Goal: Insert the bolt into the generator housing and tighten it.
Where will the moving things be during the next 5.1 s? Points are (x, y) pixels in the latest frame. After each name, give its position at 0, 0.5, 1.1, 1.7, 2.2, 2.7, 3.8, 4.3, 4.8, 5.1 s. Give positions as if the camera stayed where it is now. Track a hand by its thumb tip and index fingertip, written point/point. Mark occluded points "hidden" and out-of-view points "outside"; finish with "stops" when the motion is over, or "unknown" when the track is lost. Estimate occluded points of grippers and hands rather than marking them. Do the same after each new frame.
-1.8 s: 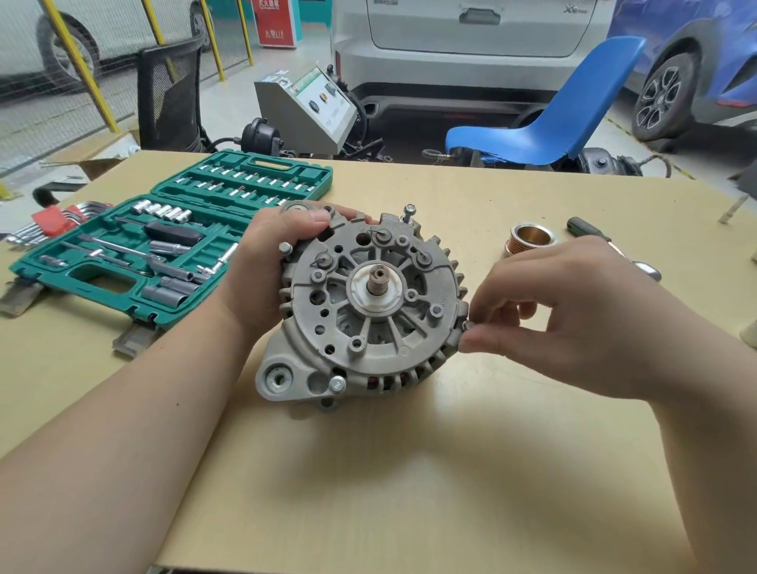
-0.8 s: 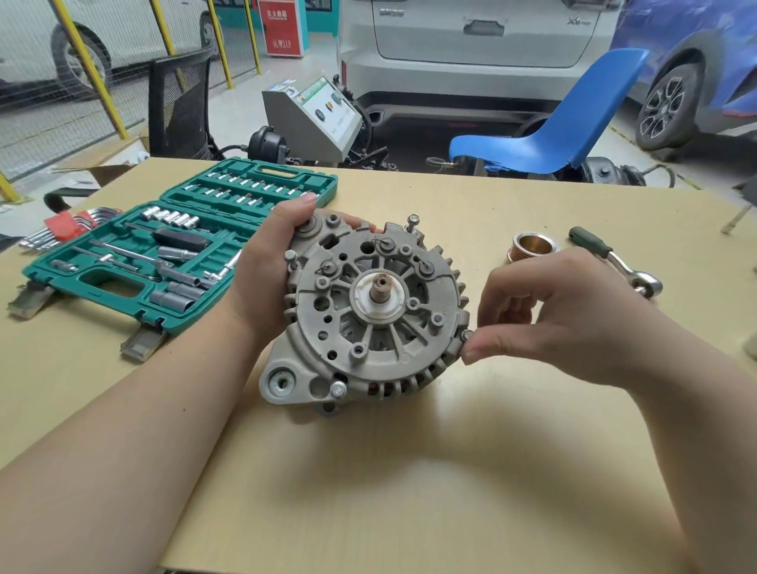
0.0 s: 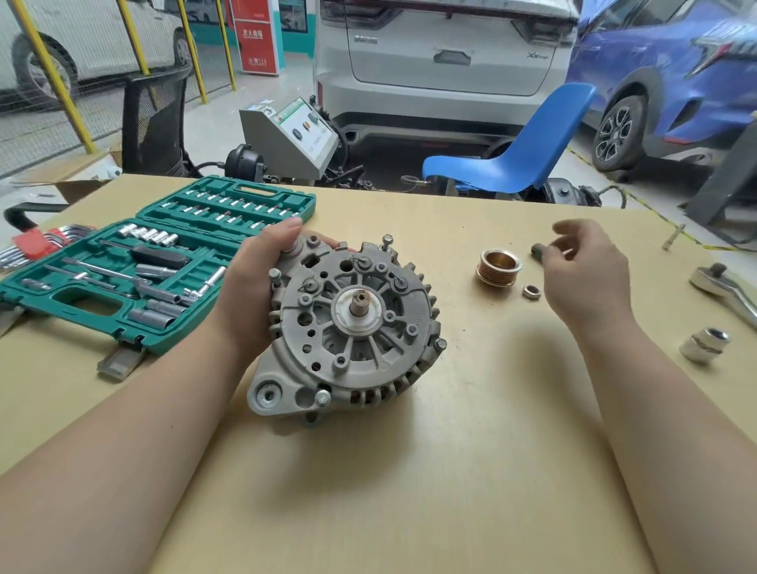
small green-handled ratchet wrench: (539, 252) (569, 272) (580, 277) (560, 153) (452, 199) (410, 198) (398, 208) (397, 210) stops
left hand: (304, 223)/(344, 251) (285, 206)/(343, 249) (290, 208)/(352, 248) (294, 217)/(339, 252) (373, 255)/(384, 235) (387, 243)/(398, 238) (381, 240)/(394, 224) (394, 245)/(400, 231) (386, 244)/(398, 225) (388, 245)/(390, 225)
right hand: (556, 246)/(554, 226) (610, 290)/(605, 269) (599, 295)/(589, 290) (558, 165)/(566, 142) (393, 151)/(417, 172) (404, 217)/(402, 205) (374, 227)/(388, 217) (364, 237)/(385, 218) (365, 237)/(375, 232) (363, 241)/(377, 228)

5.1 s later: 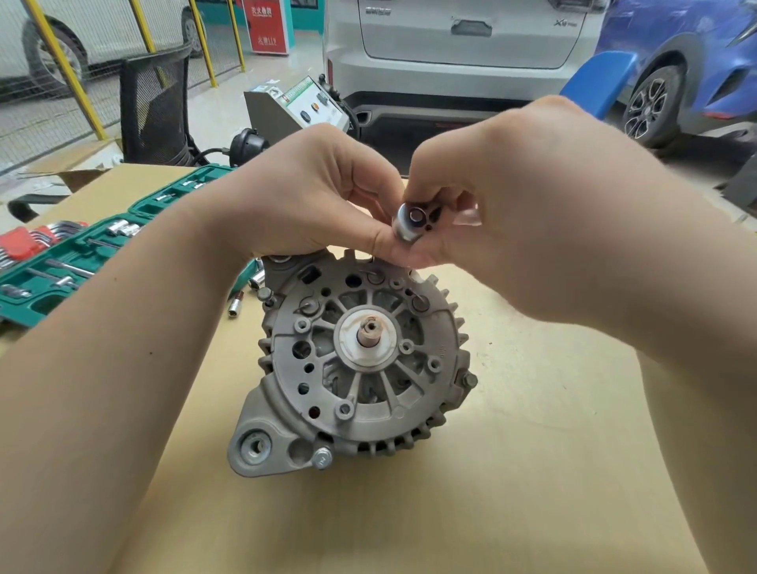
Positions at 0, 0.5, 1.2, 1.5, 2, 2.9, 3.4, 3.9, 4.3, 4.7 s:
small green-handled ratchet wrench: (418, 219) (411, 214) (415, 216) (417, 217) (413, 214) (427, 316) (419, 219) stops
left hand: (404, 254)/(405, 227) (411, 249)/(421, 226) (412, 248)/(419, 229) (406, 256)/(415, 235) (401, 251)/(405, 226) (415, 245)/(408, 237) (410, 257)/(414, 234) (407, 252)/(415, 228) stops
right hand: (373, 254)/(390, 235) (412, 232)/(406, 202) (392, 234)/(428, 230) (381, 246)/(420, 216) (399, 235)/(401, 226) (392, 258)/(441, 226) (400, 234)/(395, 238) (406, 237)/(395, 233) (402, 240)/(419, 241) (403, 244)/(413, 237)

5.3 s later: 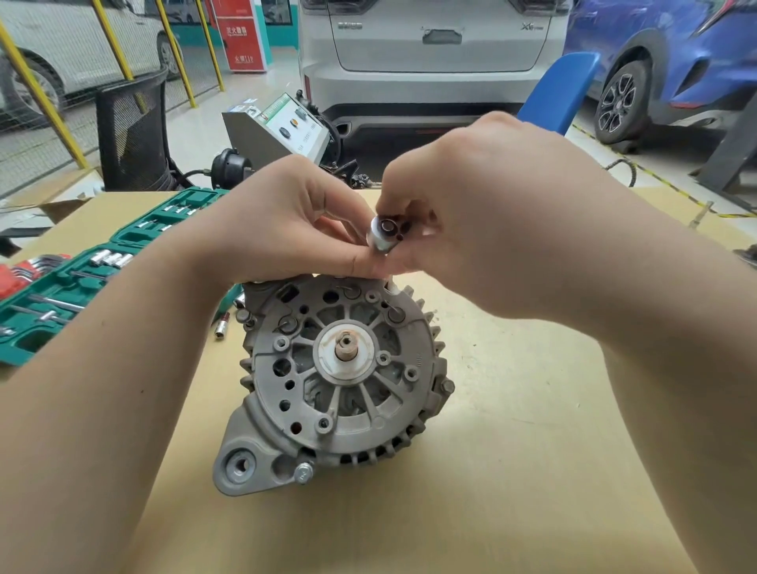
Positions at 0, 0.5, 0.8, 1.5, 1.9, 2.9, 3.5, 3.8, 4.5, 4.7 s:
small green-handled ratchet wrench: (388, 231) (459, 306) (391, 225) (447, 309) (446, 308) (385, 233) (385, 235) (384, 230) (380, 234) (389, 240)
right hand: (382, 251)/(383, 244) (376, 264)/(399, 257) (385, 250)/(379, 239) (368, 261)/(395, 251) (364, 256)/(391, 254) (362, 258)/(359, 243) (370, 259)/(370, 245) (378, 252)/(374, 243) (375, 260)/(391, 247) (393, 269)/(392, 262)

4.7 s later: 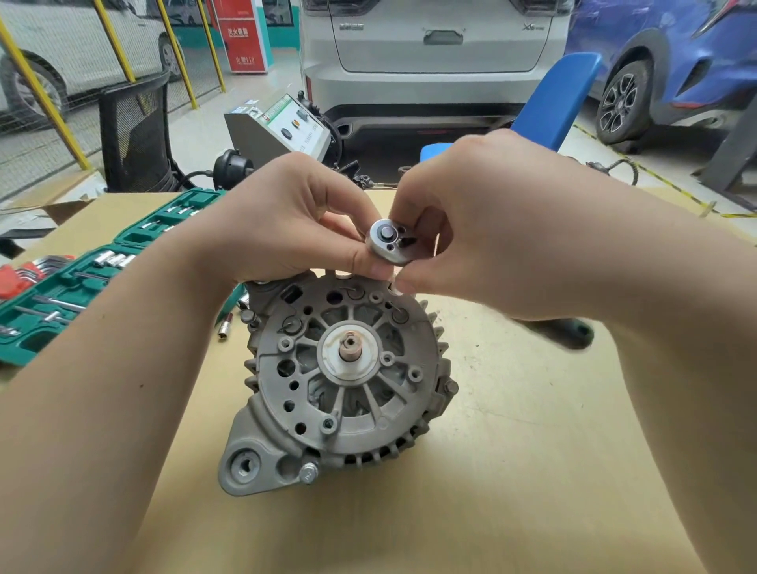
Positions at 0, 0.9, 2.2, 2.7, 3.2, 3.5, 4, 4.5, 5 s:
small green-handled ratchet wrench: (394, 241) (450, 312) hidden hidden (393, 232) (391, 237) (475, 309) (387, 235) (387, 234)
right hand: (397, 270)/(398, 263) (390, 284)/(420, 246) unknown

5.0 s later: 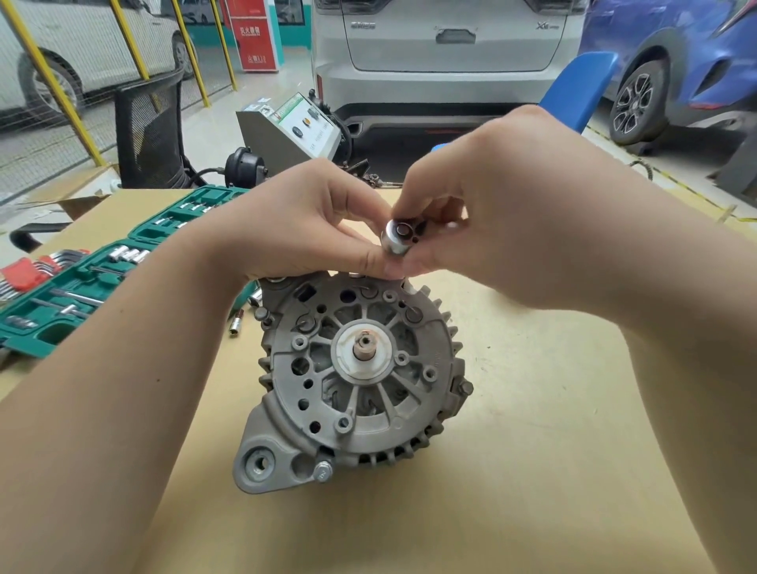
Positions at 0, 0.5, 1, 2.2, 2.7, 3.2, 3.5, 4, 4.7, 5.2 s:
small green-handled ratchet wrench: (403, 233) (406, 235) (406, 232) (403, 237) (402, 240) (402, 233) (409, 228) (407, 234) (453, 340) (404, 238)
right hand: (389, 257)/(389, 231) (396, 253)/(398, 229) (390, 250)/(407, 232) (369, 267)/(410, 236) (375, 275)/(406, 242) (371, 271)/(403, 237) (384, 262)/(399, 231) (374, 276)/(396, 236) (373, 275)/(416, 244) (395, 264)/(431, 250)

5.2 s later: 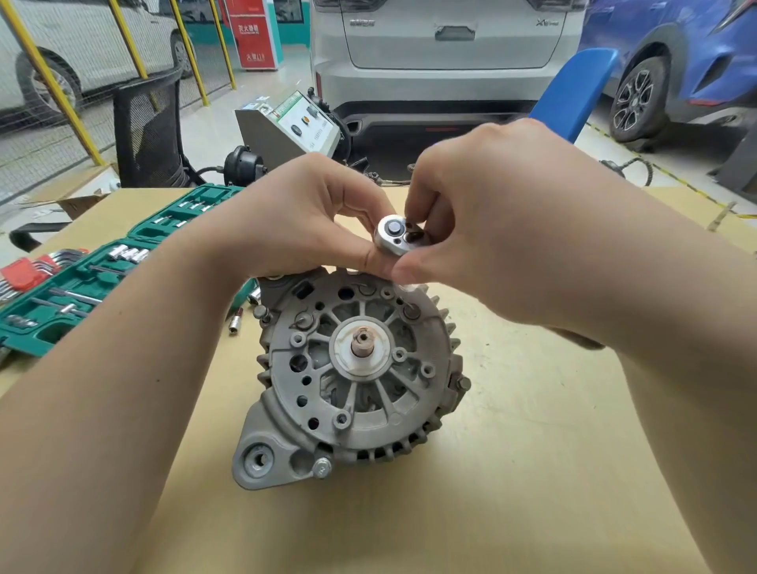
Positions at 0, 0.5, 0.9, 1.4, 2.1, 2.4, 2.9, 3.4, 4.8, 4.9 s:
small green-handled ratchet wrench: (401, 236) (465, 311) (406, 234) (405, 231) (400, 236) (409, 236) (485, 309) (471, 308) (411, 228) (411, 219)
left hand: (401, 266)/(401, 242) (398, 268)/(401, 245) (400, 264)/(409, 249) (395, 268)/(408, 247) (396, 265)/(398, 247) (391, 268)/(404, 247) (398, 261)/(402, 242) (399, 263)/(401, 244) (393, 262)/(398, 252) (392, 263)/(395, 257)
right hand: (393, 261)/(427, 247) (379, 265)/(421, 240) (389, 265)/(412, 239) (398, 263)/(384, 229) (396, 261)/(421, 231) (386, 267)/(425, 237) (376, 265)/(418, 235) (387, 277)/(364, 236) (371, 248)/(454, 234) (355, 227)/(456, 240)

